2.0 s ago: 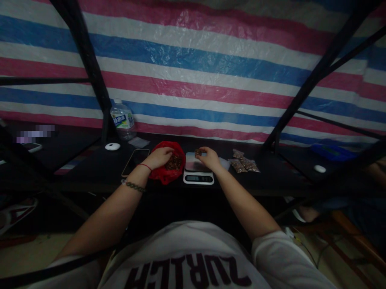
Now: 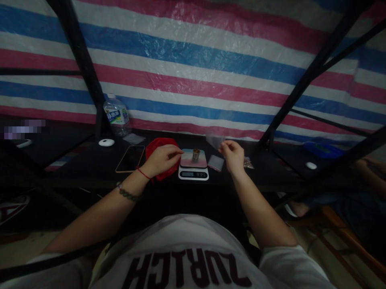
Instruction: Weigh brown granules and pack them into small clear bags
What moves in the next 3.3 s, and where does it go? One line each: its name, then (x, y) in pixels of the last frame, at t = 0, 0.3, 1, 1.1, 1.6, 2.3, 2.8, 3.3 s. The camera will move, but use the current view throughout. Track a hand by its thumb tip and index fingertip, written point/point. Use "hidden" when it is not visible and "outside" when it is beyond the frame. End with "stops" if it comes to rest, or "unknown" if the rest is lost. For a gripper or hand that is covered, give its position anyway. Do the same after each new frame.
small clear zip bag: (215, 142) (179, 148) (190, 164) (190, 164) (187, 162) (182, 157) (183, 166) (174, 156)
left hand: (179, 155)/(183, 154) (188, 161)/(189, 157) (191, 167)/(191, 172) (190, 166)/(189, 173) (182, 163)/(179, 170) (188, 168)/(187, 169) (187, 174)/(190, 159) (180, 163)/(177, 148)
right hand: (221, 145)/(221, 145) (191, 153)/(192, 153) (189, 166)/(191, 167) (189, 165)/(191, 169) (191, 165)/(193, 172) (190, 166)/(184, 164) (190, 165)/(187, 161) (195, 156)/(198, 149)

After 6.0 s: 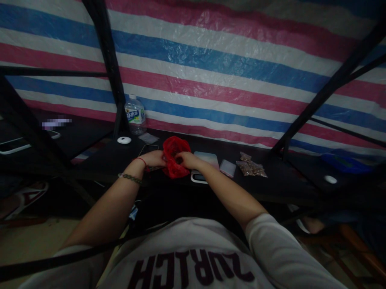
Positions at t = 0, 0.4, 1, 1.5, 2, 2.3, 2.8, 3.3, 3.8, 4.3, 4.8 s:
small clear measuring cup: (179, 160) (180, 158) (182, 154) (183, 156) (206, 152) (209, 161) (212, 162) (210, 168) (209, 162) (207, 161) (212, 155)
small clear zip bag: hidden hidden (164, 157) (159, 154) (167, 139) (194, 158) (200, 163) (203, 171) (202, 164) (187, 147) (193, 156)
right hand: (180, 165)/(174, 163) (178, 165)/(173, 161) (181, 162)/(178, 154) (183, 162)/(181, 153) (201, 157)/(202, 151) (219, 158)/(215, 150) (213, 161)/(209, 158) (210, 173)/(200, 168) (203, 170)/(199, 160) (209, 151)/(210, 145) (209, 158)/(210, 152)

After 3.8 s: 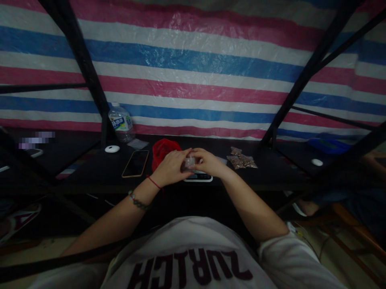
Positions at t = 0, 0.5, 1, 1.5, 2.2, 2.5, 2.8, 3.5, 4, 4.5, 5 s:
small clear measuring cup: (196, 161) (196, 159) (201, 153) (196, 155) (201, 155) (201, 158) (199, 151) hidden hidden hidden hidden
small clear zip bag: (189, 163) (173, 148) (180, 156) (186, 161) (189, 161) (185, 160) (174, 163) (180, 175) (193, 163) (197, 170) (196, 164)
left hand: (191, 174)/(193, 150) (184, 151)/(178, 142) (191, 159)/(187, 154) (194, 168)/(190, 160) (195, 167)/(192, 159) (191, 161)/(189, 156) (174, 146)/(182, 149) (181, 153)/(195, 165) (197, 172)/(195, 168) (192, 162)/(191, 161) (189, 160)/(188, 161)
right hand: (190, 169)/(186, 159) (197, 150)/(198, 143) (198, 156)/(200, 150) (194, 163)/(195, 153) (198, 163)/(195, 146) (199, 164)/(193, 153) (198, 156)/(198, 146) (191, 165)/(192, 165) (200, 162)/(200, 159) (199, 160)/(201, 162) (201, 156)/(203, 158)

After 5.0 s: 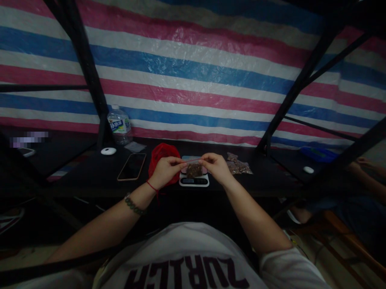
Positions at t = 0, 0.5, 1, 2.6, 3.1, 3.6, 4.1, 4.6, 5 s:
red plastic bag of brown granules: (163, 159) (163, 159) (163, 159) (163, 159) (163, 159) (163, 161) (149, 150) (164, 157) (170, 157)
small clear zip bag: (194, 169) (191, 171) (191, 175) (222, 150) (222, 155) stops
left hand: (187, 165)/(185, 165) (187, 164)/(187, 165) (189, 166)/(189, 168) (173, 160)/(176, 160) (178, 176)/(173, 177) (175, 183)/(172, 178) (138, 165)/(142, 166) (165, 176)/(165, 178) (170, 166)/(171, 167)
right hand: (199, 161)/(200, 162) (194, 165)/(195, 165) (192, 166)/(191, 166) (225, 150)/(227, 150) (205, 153)/(203, 152) (174, 155)/(170, 155) (170, 142)/(166, 140) unknown

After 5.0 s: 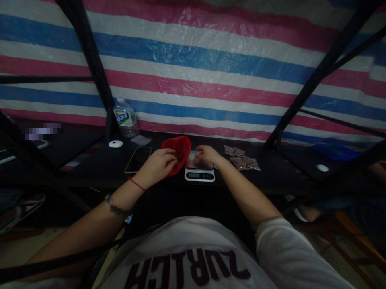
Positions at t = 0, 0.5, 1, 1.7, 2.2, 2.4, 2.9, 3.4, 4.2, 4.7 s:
red plastic bag of brown granules: (177, 153) (171, 158) (167, 160) (167, 160) (167, 160) (167, 160) (166, 160) (166, 161) (167, 161) (171, 160)
small clear measuring cup: (197, 157) (178, 150) (171, 158) (170, 156) (170, 153) (171, 153) (173, 152) (175, 151) (174, 150) (203, 157)
left hand: (175, 161)/(177, 162) (176, 164)/(174, 162) (173, 165)/(171, 158) (167, 157)/(169, 156) (165, 156)/(168, 154) (167, 156)/(171, 154) (162, 158)/(165, 159) (168, 163)/(167, 164) stops
right hand: (195, 156)/(194, 149) (177, 155)/(175, 148) (175, 157)/(171, 158) (171, 162)/(167, 159) (171, 161)/(166, 157) (171, 161)/(167, 157) (173, 157)/(171, 150) (175, 156)/(173, 148) (176, 157)/(172, 148) (202, 160)/(203, 152)

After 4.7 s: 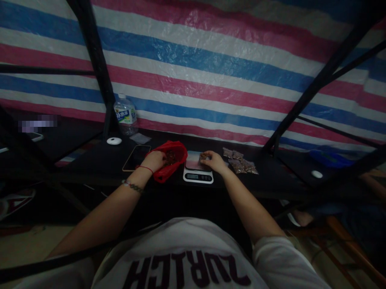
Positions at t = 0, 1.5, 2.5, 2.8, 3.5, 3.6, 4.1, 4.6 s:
small clear zip bag: hidden (219, 167) (202, 154) (196, 164) (193, 167) (194, 167) (188, 164) (193, 174)
left hand: (166, 161)/(167, 161) (174, 173)/(172, 173) (198, 171)/(197, 169) (201, 180)/(195, 175) (192, 174)/(191, 182) (188, 170)/(187, 179) (191, 171)/(187, 178) (198, 186)/(199, 164)
right hand: (202, 162)/(203, 154) (222, 168)/(219, 168) (210, 158)/(212, 157) (194, 171)/(198, 172) (194, 174)/(199, 178) (196, 171)/(201, 174) (195, 170)/(189, 169) (193, 174)/(190, 173)

